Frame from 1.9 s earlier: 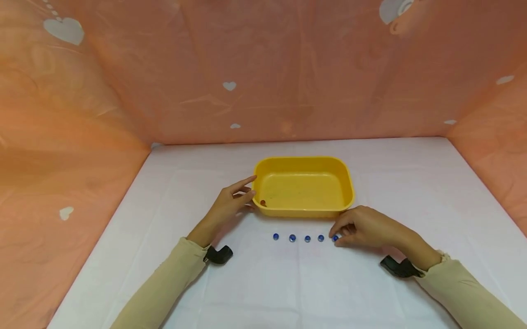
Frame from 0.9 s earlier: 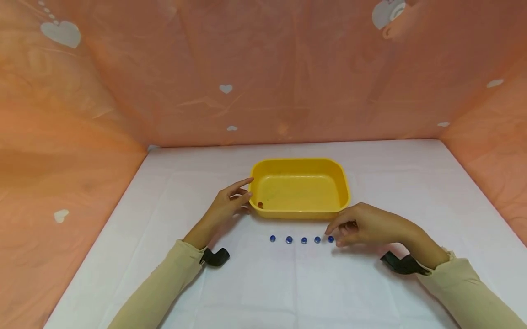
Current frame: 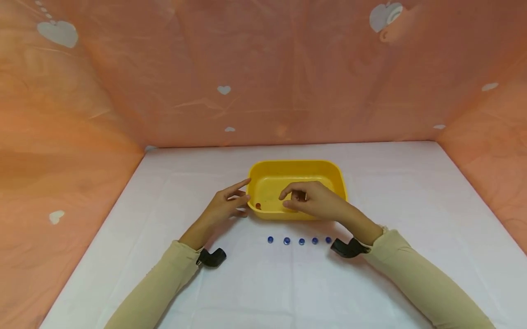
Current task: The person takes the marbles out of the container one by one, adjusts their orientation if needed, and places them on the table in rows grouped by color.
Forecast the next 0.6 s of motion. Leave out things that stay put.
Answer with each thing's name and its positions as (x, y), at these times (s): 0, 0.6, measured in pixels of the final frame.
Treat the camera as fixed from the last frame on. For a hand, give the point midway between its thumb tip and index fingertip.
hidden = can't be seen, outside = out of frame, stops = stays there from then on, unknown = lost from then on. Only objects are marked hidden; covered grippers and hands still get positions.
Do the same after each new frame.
right hand: (280, 205) (260, 208)

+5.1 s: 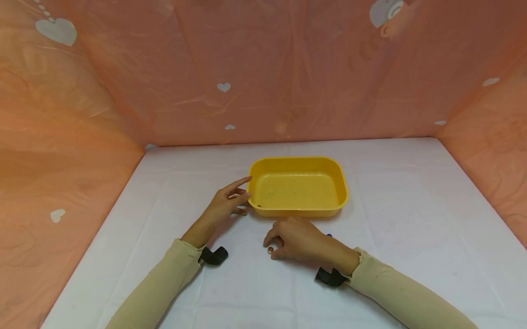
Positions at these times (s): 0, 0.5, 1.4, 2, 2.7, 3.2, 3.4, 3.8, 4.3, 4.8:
amber glass marble: hidden hidden hidden hidden hidden (270, 198) (276, 195) (280, 200) (286, 236) (285, 251)
right hand: (265, 254) (270, 225) (271, 210) (271, 209) (268, 208) (267, 201) (273, 199) (278, 204) (284, 238) (283, 254)

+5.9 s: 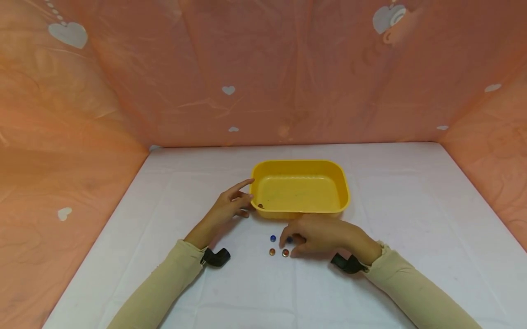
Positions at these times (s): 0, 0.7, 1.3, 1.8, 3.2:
right hand: (284, 254) (284, 257) (285, 260) (285, 259) (289, 208)

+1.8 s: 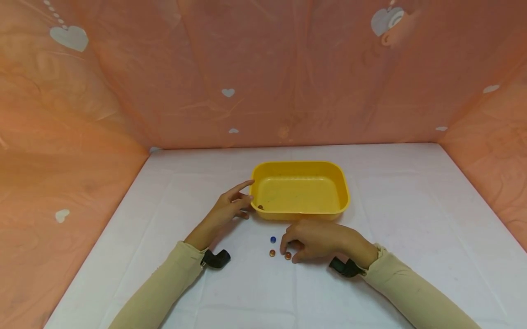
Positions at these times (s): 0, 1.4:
right hand: (286, 260) (289, 209)

